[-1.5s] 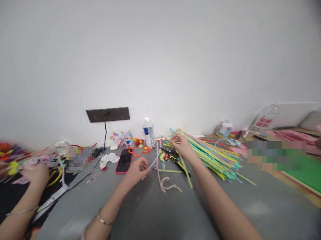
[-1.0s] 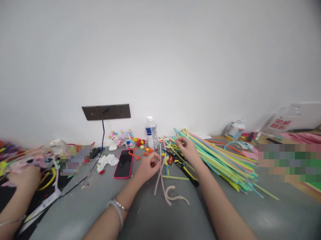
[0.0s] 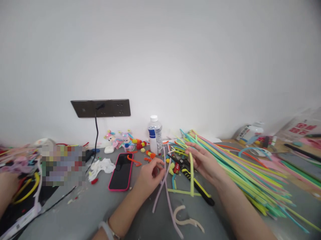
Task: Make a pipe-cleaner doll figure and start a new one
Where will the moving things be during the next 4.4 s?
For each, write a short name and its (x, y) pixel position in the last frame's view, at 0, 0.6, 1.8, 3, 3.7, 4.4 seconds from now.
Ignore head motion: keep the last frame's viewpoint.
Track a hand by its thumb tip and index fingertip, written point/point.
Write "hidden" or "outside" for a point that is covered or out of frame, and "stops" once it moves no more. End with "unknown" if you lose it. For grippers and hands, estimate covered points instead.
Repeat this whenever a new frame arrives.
yellow-green pipe cleaner: (191, 162) (189, 149) (186, 149) (185, 144) (194, 153) (203, 160)
left hand: (164, 170)/(164, 167) (161, 164)/(161, 164) (167, 169)/(163, 172) (161, 171)/(165, 169) (162, 166)/(160, 163) (163, 166)/(159, 168)
right hand: (188, 147)/(186, 146) (173, 153)/(170, 154) (165, 168)/(169, 168) (166, 164)/(169, 167) (164, 164)/(167, 166) (162, 171)/(167, 172)

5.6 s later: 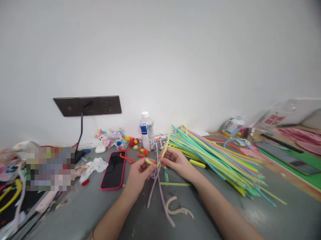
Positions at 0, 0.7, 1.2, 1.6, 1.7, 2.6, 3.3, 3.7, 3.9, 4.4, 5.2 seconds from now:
yellow-green pipe cleaner: (167, 145) (166, 145) (171, 144) (176, 142) (170, 144) (165, 152) (165, 152) (162, 152) (163, 150) (160, 152) (182, 165)
left hand: (159, 164)/(156, 166) (161, 167)/(155, 172) (158, 167)/(158, 166) (155, 167)/(160, 169) (155, 167)/(160, 170) (161, 168)/(159, 174) (165, 175)/(159, 178) (163, 171)/(159, 176) (164, 172)/(159, 176) (163, 170)/(161, 176) (157, 165)/(156, 166)
right hand: (160, 160)/(162, 160) (158, 165)/(159, 163) (158, 162)/(161, 160) (157, 164)/(161, 160) (157, 164)/(161, 159) (159, 167)/(160, 165) (160, 170)/(160, 171) (159, 168)/(159, 164) (158, 168)/(159, 164) (157, 165)/(160, 163) (158, 163)/(161, 164)

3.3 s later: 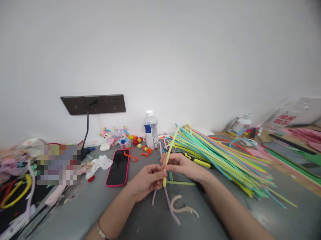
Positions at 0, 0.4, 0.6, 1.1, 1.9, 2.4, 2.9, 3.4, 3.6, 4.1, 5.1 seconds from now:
yellow-green pipe cleaner: (170, 151) (167, 151) (168, 149) (164, 150) (187, 164) (183, 163) (182, 162) (170, 150) (170, 151) (166, 153) (176, 160)
left hand: (170, 173)/(163, 176) (168, 169)/(163, 174) (169, 170)/(163, 174) (168, 169)/(166, 174) (162, 163)/(160, 164) (159, 160)/(156, 158) (159, 159)/(154, 163) (164, 165)/(163, 172) (166, 171)/(164, 174) (168, 174)/(166, 175) (158, 160)/(156, 159)
right hand: (165, 169)/(164, 169) (164, 166)/(164, 162) (163, 166)/(164, 162) (161, 163)/(165, 162) (163, 161)/(165, 162) (160, 163)/(160, 165) (159, 162)/(162, 164) (163, 165)/(165, 167) (163, 168)/(165, 168) (161, 169)/(165, 170) (161, 162)/(157, 162)

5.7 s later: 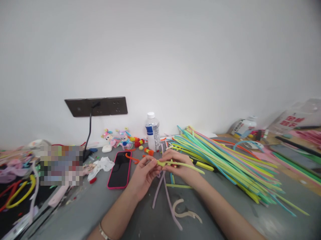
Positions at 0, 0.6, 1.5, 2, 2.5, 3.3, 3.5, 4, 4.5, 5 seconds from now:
yellow-green pipe cleaner: (177, 163) (176, 155) (176, 155) (171, 165) (169, 156) stops
left hand: (157, 160)/(154, 161) (163, 163)/(161, 167) (169, 167)/(166, 168) (157, 159)/(154, 160) (162, 163)/(159, 165) (160, 163)/(156, 161) (163, 165)/(159, 164) (165, 169)/(159, 171) (164, 165)/(160, 168) (166, 166)/(162, 170)
right hand: (162, 168)/(159, 163) (164, 158)/(164, 161) (164, 159)/(167, 162) (158, 168)/(164, 168) (160, 163)/(164, 163) (162, 161)/(165, 163) (161, 162)/(165, 163) (160, 165)/(163, 166) (161, 163)/(166, 164) (161, 162)/(166, 163)

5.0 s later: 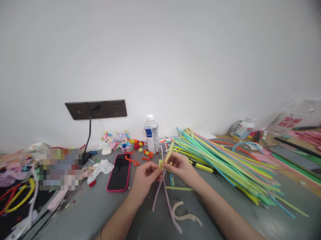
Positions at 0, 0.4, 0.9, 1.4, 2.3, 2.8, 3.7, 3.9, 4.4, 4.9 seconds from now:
yellow-green pipe cleaner: (167, 159) (164, 159) (167, 161) (168, 159) (167, 164) (166, 170) (165, 171) (165, 174) (166, 179) (165, 168)
left hand: (165, 168)/(161, 172) (164, 172)/(164, 172) (165, 172)/(167, 170) (162, 170)/(167, 168) (157, 163)/(154, 160) (157, 163)/(157, 162) (164, 170)/(163, 173) (166, 175)/(164, 178) (170, 189)/(169, 192) (166, 173)/(164, 172)
right hand: (160, 164)/(165, 165) (160, 163)/(162, 163) (162, 162)/(166, 164) (162, 160)/(167, 163) (159, 164)/(164, 166) (157, 166)/(159, 170) (160, 174)/(167, 173) (161, 181)/(166, 172) (164, 185)/(164, 179) (163, 169)/(164, 168)

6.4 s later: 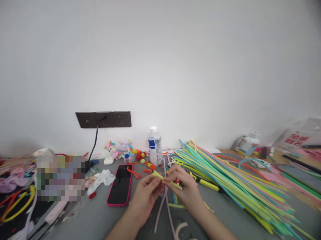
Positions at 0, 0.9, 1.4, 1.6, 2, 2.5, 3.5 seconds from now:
yellow-green pipe cleaner: (163, 179) (163, 190) (166, 192) (166, 185) (167, 181) (163, 183) (165, 183)
left hand: (161, 178)/(160, 176) (166, 194)/(164, 196) (167, 201)/(164, 199) (166, 188)/(164, 188) (165, 183)/(164, 186) (166, 186)/(164, 189) (164, 184)/(160, 198)
right hand: (163, 179)/(167, 185) (160, 198)/(160, 182) (164, 201)/(165, 191) (165, 185)/(170, 184) (166, 180)/(169, 184) (165, 178)/(173, 192) (166, 181)/(171, 192)

